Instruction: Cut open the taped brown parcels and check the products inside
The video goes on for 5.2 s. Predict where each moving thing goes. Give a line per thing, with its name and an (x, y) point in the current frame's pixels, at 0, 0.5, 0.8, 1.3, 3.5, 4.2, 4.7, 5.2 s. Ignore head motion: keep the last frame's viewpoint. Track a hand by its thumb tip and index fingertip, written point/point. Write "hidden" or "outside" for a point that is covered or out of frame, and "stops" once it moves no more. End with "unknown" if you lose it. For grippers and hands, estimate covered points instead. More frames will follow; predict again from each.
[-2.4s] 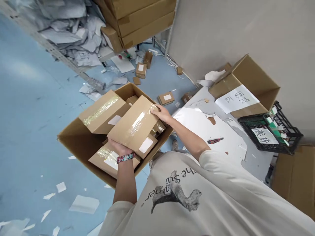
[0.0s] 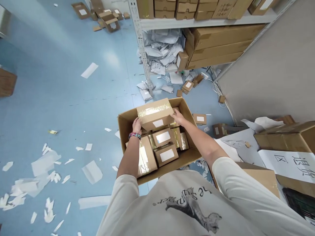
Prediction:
brown parcel with clear tape: (258, 179) (258, 179) (258, 179) (258, 179) (266, 189) (292, 220) outside outside
brown parcel with yellow tape and white label: (156, 114) (156, 112) (179, 112) (241, 143) (244, 156) stops
red and black utility knife: (244, 195) (244, 195) (244, 195) (244, 195) outside outside stops
left hand: (141, 118)/(138, 116) (143, 118)/(141, 117) (165, 124)/(157, 118) (224, 149)/(212, 136) (240, 180)/(224, 163) (254, 192)/(250, 174) (254, 200)/(258, 188) (256, 196)/(246, 188)
right hand: (168, 114)/(171, 109) (172, 111)/(171, 107) (205, 114)/(202, 110) (270, 151)/(261, 147) outside (281, 225)/(277, 220) unknown

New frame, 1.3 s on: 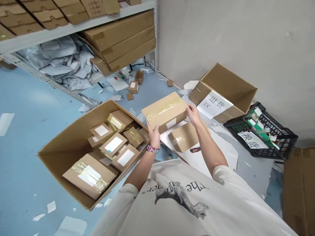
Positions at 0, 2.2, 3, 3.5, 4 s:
brown parcel with clear tape: (185, 137) (199, 135) (222, 144) (230, 155) (225, 160)
brown parcel with yellow tape and white label: (165, 112) (175, 120) stops
red and black utility knife: (196, 149) (237, 172) stops
left hand: (157, 124)/(146, 119) (186, 140)/(172, 134) (201, 142)/(196, 130) (202, 147)/(203, 136) (202, 143)/(198, 143)
right hand: (185, 106)/(184, 106) (229, 174)/(227, 171) (228, 152)/(227, 150) unknown

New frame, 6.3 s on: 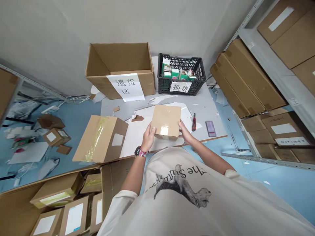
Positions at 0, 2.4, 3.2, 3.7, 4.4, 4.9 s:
brown parcel with clear tape: (166, 122) (161, 127) (167, 125) (172, 126) stops
red and black utility knife: (194, 122) (194, 122) (194, 122) (194, 121) (201, 110) (170, 124)
right hand: (179, 122)/(176, 118) (172, 133)/(171, 127) (190, 124)/(190, 125) (193, 126)/(197, 125) (197, 111)/(197, 111) (174, 125)/(170, 124)

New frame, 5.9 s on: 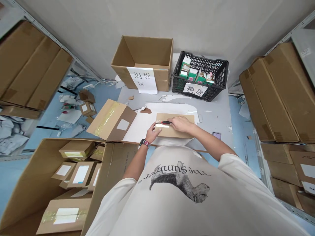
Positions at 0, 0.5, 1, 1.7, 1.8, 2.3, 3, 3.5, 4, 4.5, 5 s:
brown parcel with clear tape: (175, 125) (175, 126) (175, 126) (174, 127) (175, 127) (174, 127) (173, 125) (167, 124) stops
red and black utility knife: (167, 123) (168, 123) (175, 124) (199, 127) (201, 128) (213, 131) (195, 121) (192, 121) (193, 125) (190, 122) (197, 128)
left hand: (161, 129)/(157, 122) (161, 129)/(158, 122) (161, 129)/(158, 122) (160, 130)/(158, 124) (160, 130)/(157, 124) (160, 129)/(157, 124) (177, 138)/(176, 125) (172, 137)/(172, 124) (170, 137)/(173, 124) (181, 132)/(177, 126) (183, 130)/(179, 128)
right hand: (171, 123)/(169, 123) (173, 123)/(170, 124) (180, 125)/(177, 125) (206, 128)/(200, 127) (208, 129)/(202, 128) (219, 134)/(214, 134) (194, 125)/(194, 126) (192, 126)/(194, 125) (192, 131)/(193, 126) (190, 127)/(190, 124) (198, 134)/(196, 129)

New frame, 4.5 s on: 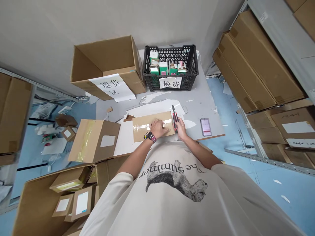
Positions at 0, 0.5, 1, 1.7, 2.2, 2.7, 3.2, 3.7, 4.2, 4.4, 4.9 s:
red and black utility knife: (175, 117) (182, 121) (184, 125) (183, 127) (184, 126) (185, 126) (184, 125) (184, 124) (184, 121) (183, 121) (193, 107)
left hand: (169, 130)/(164, 125) (171, 128)/(166, 126) (170, 128)/(166, 126) (170, 128)/(166, 127) (169, 127)/(166, 126) (170, 137)/(166, 124) stops
right hand: (175, 123)/(175, 119) (185, 127)/(182, 123) (186, 128)/(183, 126) (185, 130)/(183, 129) unknown

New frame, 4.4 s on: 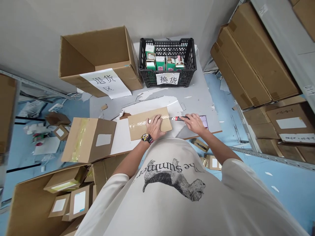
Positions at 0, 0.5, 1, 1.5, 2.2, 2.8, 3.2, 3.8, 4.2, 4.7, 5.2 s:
brown parcel with clear tape: (150, 123) (151, 125) (150, 125) (150, 125) (158, 126) stops
red and black utility knife: (181, 118) (190, 104) (165, 117) (129, 131) (135, 135) (130, 135) (129, 135) (129, 135) (121, 136) (124, 138) (127, 139)
left hand: (166, 133)/(164, 120) (166, 135)/(165, 123) (167, 130)/(165, 121) (132, 129)/(135, 130) (134, 134)/(139, 134) (127, 136)/(134, 132) (127, 137)/(134, 134) (127, 136)/(134, 135) (119, 137)/(125, 133) (124, 141)/(126, 134) (126, 142)/(127, 134)
right hand: (186, 123)/(179, 117) (195, 107)/(191, 103) (168, 123)/(165, 112) (139, 137)/(132, 127) (145, 139)/(145, 128) (141, 138)/(144, 129) (142, 135)/(143, 126) (141, 134)/(142, 125) (144, 125)/(143, 122) (147, 127)/(143, 119) (148, 128)/(141, 122)

